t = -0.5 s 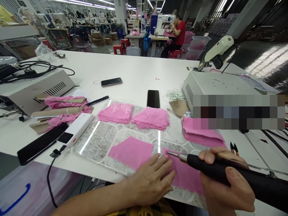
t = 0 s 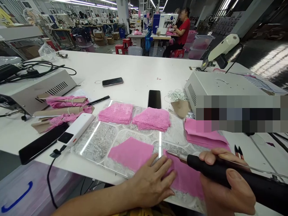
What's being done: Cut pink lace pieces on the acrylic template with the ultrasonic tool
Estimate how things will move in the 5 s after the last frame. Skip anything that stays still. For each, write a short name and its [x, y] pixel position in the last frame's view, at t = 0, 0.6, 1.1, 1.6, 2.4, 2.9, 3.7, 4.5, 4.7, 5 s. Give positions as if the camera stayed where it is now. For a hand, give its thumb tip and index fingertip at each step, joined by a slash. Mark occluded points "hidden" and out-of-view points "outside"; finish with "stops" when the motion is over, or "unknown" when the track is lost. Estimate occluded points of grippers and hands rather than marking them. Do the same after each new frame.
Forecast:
black ultrasonic tool with metal tip: [230, 173] [226, 171] [229, 176] [226, 176] [227, 183] [262, 194] [284, 203] [277, 199] [269, 195] [258, 189]
left hand: [177, 194]/[176, 172] [177, 194]/[176, 171] [171, 201]/[172, 183] [167, 198]/[169, 182] [167, 201]/[169, 184] [167, 186]/[171, 175] [171, 176]/[173, 160] stops
right hand: [227, 172]/[223, 162] [222, 169]/[218, 159] [235, 177]/[227, 165] [231, 177]/[223, 166] [238, 185]/[223, 172] [275, 196]/[260, 181] outside/[286, 193] outside/[281, 192] [278, 199]/[270, 186] [266, 193]/[264, 186]

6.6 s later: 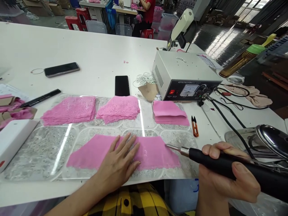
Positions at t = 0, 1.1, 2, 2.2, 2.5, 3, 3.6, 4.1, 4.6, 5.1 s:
black ultrasonic tool with metal tip: [227, 166] [253, 186] [245, 182] [244, 182] [237, 175] [237, 174] [244, 180] hidden hidden hidden
pink layered lace panel: [154, 153] [154, 153] [154, 153] [154, 153] [154, 153] [154, 153] [148, 146] [149, 150] [104, 157] [108, 153]
pink layered lace panel: [92, 152] [92, 152] [92, 152] [92, 152] [92, 152] [92, 152] [92, 152] [92, 152] [100, 155] [107, 157]
left hand: [137, 158]/[140, 144] [140, 167]/[147, 154] [140, 168]/[147, 154] [140, 168]/[148, 155] [140, 169]/[147, 154] [141, 174]/[147, 156] [182, 174]/[173, 163] [152, 140]/[150, 142] [74, 162]/[78, 162] [76, 174]/[78, 164]
right hand: [235, 168]/[226, 155] [276, 198]/[260, 182] [260, 186]/[251, 177] [264, 186]/[249, 174] [251, 179]/[242, 168] [253, 180]/[246, 169] [276, 192]/[264, 177] unknown

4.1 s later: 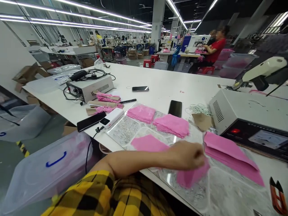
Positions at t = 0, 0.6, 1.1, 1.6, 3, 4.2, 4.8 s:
pink layered lace panel: [193, 172] [153, 149] [153, 149] [155, 139] [169, 123] hidden hidden
pink layered lace panel: [149, 144] [151, 148] [153, 152] [155, 141] [169, 124] hidden hidden
sheer pink lace piece: hidden hidden hidden hidden hidden [158, 139] [172, 145]
left hand: [203, 162]/[200, 162] [137, 140]/[138, 142] [135, 149]/[137, 143] [139, 125]/[139, 126] [164, 120]/[165, 117] [140, 142]/[147, 140] [141, 150]/[149, 143]

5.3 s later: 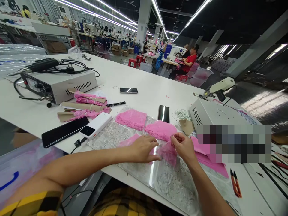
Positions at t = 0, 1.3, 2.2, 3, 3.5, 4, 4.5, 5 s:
sheer pink lace piece: [167, 152] [189, 177] [191, 177] [191, 177] [191, 177] hidden hidden hidden
plain pink mesh piece: hidden hidden [211, 148] [206, 147] [193, 173] [193, 177] [188, 172] [187, 171]
plain pink mesh piece: hidden hidden [212, 146] [207, 146] [194, 172] [193, 176] [188, 172] [187, 170]
left hand: [160, 161]/[158, 147] [192, 152]/[192, 151] unknown
right hand: [170, 135]/[171, 140] [212, 183]/[211, 186] [210, 160]/[205, 150] [207, 158]/[205, 154] [210, 192]/[201, 187] [216, 201]/[210, 191] [223, 204]/[220, 198] [223, 201]/[218, 197]

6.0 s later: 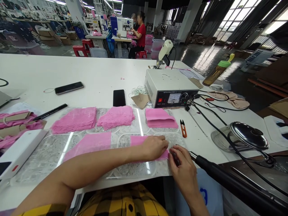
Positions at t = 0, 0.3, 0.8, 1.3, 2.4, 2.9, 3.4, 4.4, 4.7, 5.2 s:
plain pink mesh piece: [146, 144] [147, 144] [150, 143] [147, 142] [101, 162] [76, 166] stops
plain pink mesh piece: [146, 143] [146, 143] [146, 143] [145, 143] [106, 149] [101, 149] [86, 153] [88, 153] [93, 152] [92, 152]
left hand: [165, 147]/[164, 150] [165, 147]/[164, 149] [163, 146]/[164, 149] [163, 150]/[164, 155] [97, 138]/[94, 140] [85, 145]/[81, 147] [66, 156]/[61, 161] [75, 155]/[85, 151] [90, 142]/[90, 145] [86, 149]/[92, 144]
right hand: [171, 153]/[169, 150] [171, 154]/[170, 151] [170, 151]/[167, 151] [167, 151]/[166, 154] [145, 158]/[143, 151] [124, 139]/[126, 142] [109, 138]/[110, 137] [109, 156]/[108, 161] stops

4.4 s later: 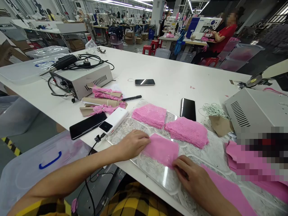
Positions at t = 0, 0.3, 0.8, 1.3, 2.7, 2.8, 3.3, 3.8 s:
plain pink mesh piece: [161, 149] [161, 150] [162, 150] [167, 143] stops
left hand: [148, 143]/[152, 144] [156, 137]/[155, 139] [154, 142]/[157, 140] [159, 156]/[166, 144] [238, 215]/[249, 212] outside outside outside
right hand: [177, 166]/[172, 169] [176, 167]/[172, 170] [177, 167]/[172, 169] [187, 171]/[177, 165] outside outside unknown

